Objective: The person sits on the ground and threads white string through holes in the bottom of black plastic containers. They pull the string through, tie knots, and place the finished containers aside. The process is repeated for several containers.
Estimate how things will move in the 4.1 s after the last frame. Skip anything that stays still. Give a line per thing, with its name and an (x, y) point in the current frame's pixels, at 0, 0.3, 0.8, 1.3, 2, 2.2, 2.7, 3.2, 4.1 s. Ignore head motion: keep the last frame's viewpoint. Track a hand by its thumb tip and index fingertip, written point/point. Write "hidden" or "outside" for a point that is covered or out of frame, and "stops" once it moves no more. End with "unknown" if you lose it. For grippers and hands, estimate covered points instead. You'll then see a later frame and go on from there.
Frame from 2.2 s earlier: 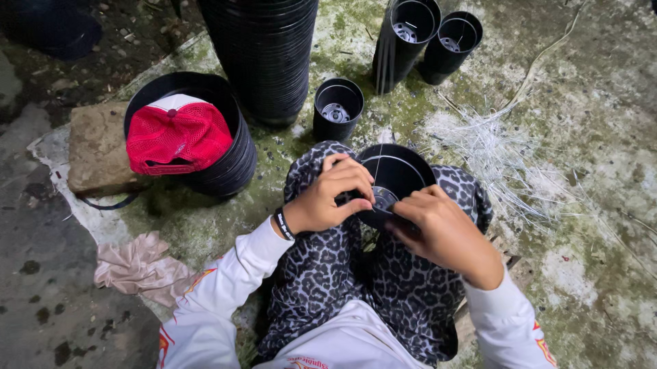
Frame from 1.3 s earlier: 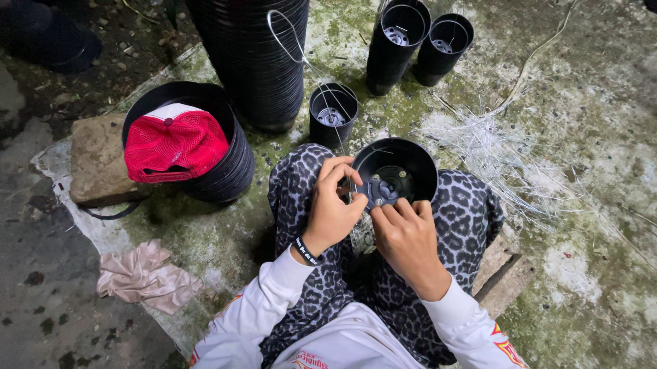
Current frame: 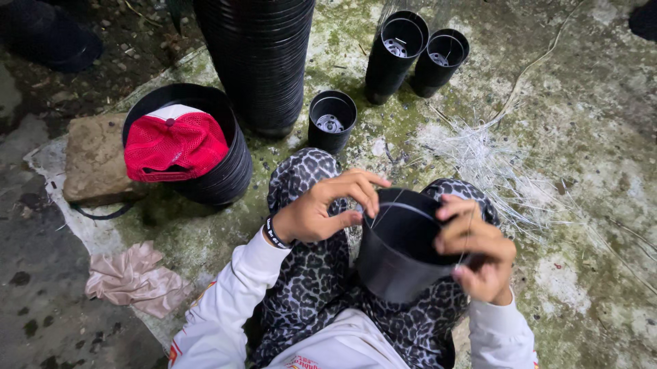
black plastic pot with wire hanger: (409, 244) (382, 186) (376, 191) (379, 191) (380, 189) (378, 191) (387, 187) (386, 172) (369, 164)
left hand: (364, 220)/(368, 214) (375, 194)/(373, 191) (384, 210)/(383, 202) (385, 209)/(385, 203) (389, 215)/(389, 211) (388, 212)/(386, 203) (381, 209)/(380, 204) (352, 188)/(347, 183) (333, 172)/(326, 171)
right hand: (445, 262)/(439, 247) (440, 207)/(451, 186) (397, 188)/(397, 182) (400, 188)/(401, 185) (401, 185)/(402, 184) (398, 191)/(399, 186) (401, 222)/(403, 209) (382, 215)/(382, 199) (368, 212)/(370, 203)

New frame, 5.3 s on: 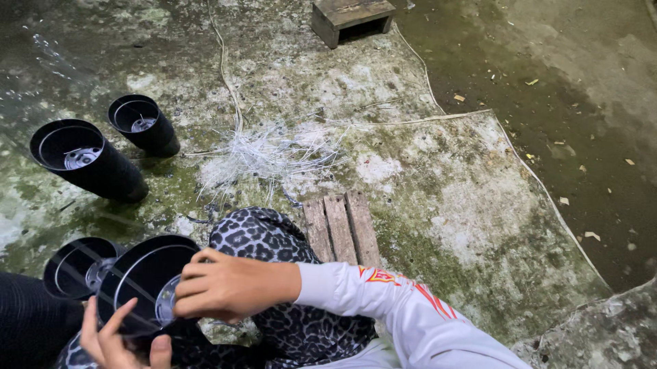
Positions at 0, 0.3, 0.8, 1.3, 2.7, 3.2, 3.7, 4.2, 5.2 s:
black plastic pot with wire hanger: (150, 285) (163, 325) (149, 267) (175, 287) (160, 174) (45, 118) (78, 136) (77, 151) (77, 151)
left hand: (159, 333)/(130, 310) (101, 353)/(101, 326) (181, 311)/(169, 301) (159, 294)/(98, 285) (54, 167)/outside (164, 292)/(149, 281) (160, 288)/(139, 276) (161, 295)/(143, 276) (163, 292)/(144, 273)
right hand: (200, 320)/(178, 317) (220, 322)/(207, 325) (204, 322)/(160, 298) (213, 309)/(190, 298) (181, 204)/(167, 207) (77, 148)/(60, 143) (80, 161)/(92, 152) (211, 192)/(191, 178) (238, 114)/(246, 118)

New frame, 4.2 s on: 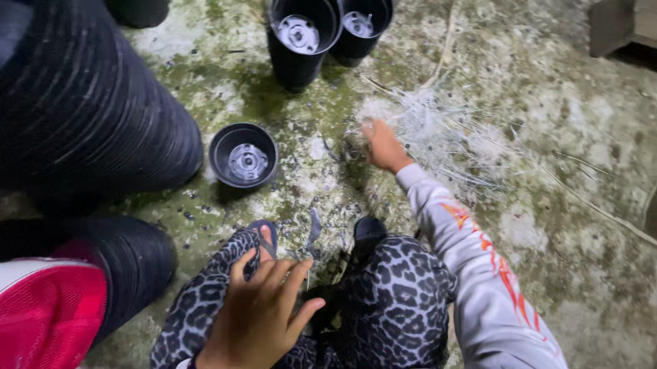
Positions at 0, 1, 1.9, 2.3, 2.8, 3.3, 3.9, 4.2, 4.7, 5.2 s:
bunch of thin white wire strands: hidden hidden hidden hidden hidden (411, 166) (448, 176) (456, 171) (439, 153) (431, 149)
left hand: (319, 302)/(308, 259) (326, 307)/(316, 267) (304, 349)/(285, 310) (306, 332)/(282, 298) (288, 315)/(265, 287) (306, 306)/(297, 278) (343, 201)/(331, 189) (302, 140)/(296, 117) (267, 136)/(265, 114) (275, 150)/(274, 146)
right hand: (366, 146)/(360, 121) (485, 120)/(485, 128) (421, 243)/(429, 237) (381, 242)/(365, 227) (307, 201)/(302, 198) (422, 164)/(406, 160) (493, 231)/(482, 217) (516, 237)/(504, 224) (519, 230)/(505, 220) (525, 223)/(516, 217)

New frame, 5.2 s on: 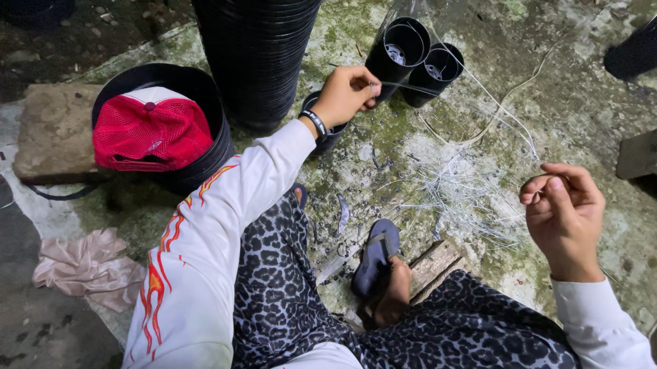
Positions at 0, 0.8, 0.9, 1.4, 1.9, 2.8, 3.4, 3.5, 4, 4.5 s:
bunch of thin white wire strands: (499, 107) (530, 94) (526, 94) (461, 103) (458, 88) (439, 97) (440, 87) (434, 86) (424, 90) (455, 82)
left hand: (378, 87)/(377, 86) (373, 149)/(375, 133) (389, 148)/(389, 138) (461, 131)/(471, 131) (453, 113)/(457, 115) (433, 58)/(435, 62) (414, 8)/(417, 13) (404, 7)/(407, 11) (385, 6)/(388, 11) outside
right hand: (554, 182)/(548, 177) (569, 183)/(578, 171) (556, 176)/(569, 159) (464, 158)/(477, 138) (450, 150)/(451, 145) (445, 162)/(444, 149) (460, 178)/(458, 168) (455, 180)/(454, 170) (453, 195)/(460, 179) (495, 171)/(493, 173)

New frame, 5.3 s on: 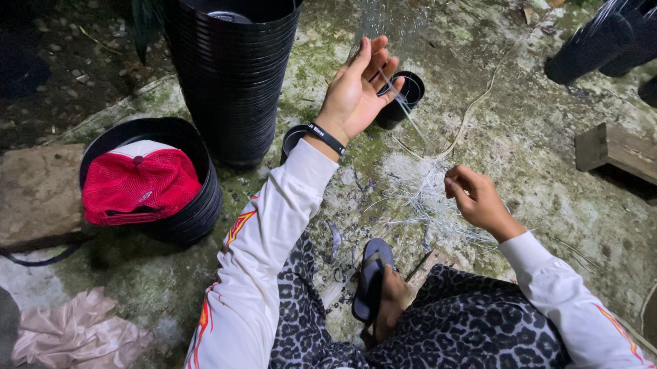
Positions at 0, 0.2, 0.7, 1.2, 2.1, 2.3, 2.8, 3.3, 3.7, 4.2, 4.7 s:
bunch of thin white wire strands: (408, 116) (406, 119) (407, 118) (407, 115) (394, 117) (397, 118) (411, 107) (433, 177) (395, 200) (359, 190) (358, 187)
left hand: (362, 45)/(378, 43) (354, 43)/(379, 39) (345, 42)/(373, 42) (343, 38)/(363, 22) (320, 39)/(333, 41) (323, 41)/(337, 41) (346, 40)/(359, 56) (373, 161)/(379, 174) (311, 191)/(301, 207) (293, 169)/(290, 189) (287, 164)/(283, 185)
right hand: (447, 182)/(448, 187) (445, 183)/(447, 188) (448, 181)/(448, 185) (450, 183)/(450, 192) (451, 180)/(452, 176) (452, 180)/(452, 176) (481, 171)/(479, 167) (521, 184)/(523, 178) (498, 208)/(501, 204) (479, 203)/(481, 201) (464, 216)/(476, 222)

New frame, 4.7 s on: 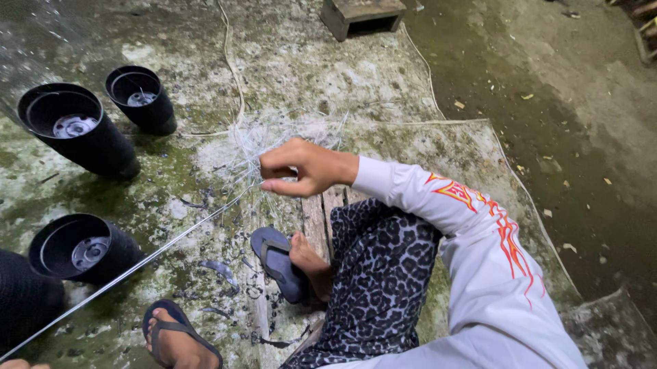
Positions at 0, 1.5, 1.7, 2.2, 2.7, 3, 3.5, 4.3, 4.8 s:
bunch of thin white wire strands: (154, 256) (221, 215) (217, 204) (194, 182) (207, 184) stops
left hand: (53, 308)/(75, 329) (220, 230)/(234, 238) (207, 221)/(219, 225) (194, 187)/(198, 185) (207, 188)/(209, 189) (205, 193)/(204, 194) (212, 194)/(207, 196) (209, 193)/(212, 195) (207, 191)/(212, 195)
right hand: (268, 190)/(282, 184) (244, 212)/(228, 213) (226, 202)/(214, 190) (204, 186)/(199, 180) (212, 179)/(214, 178) (212, 183)/(215, 184) (211, 182)/(213, 182) (213, 184)/(215, 185) (214, 185)/(219, 186)

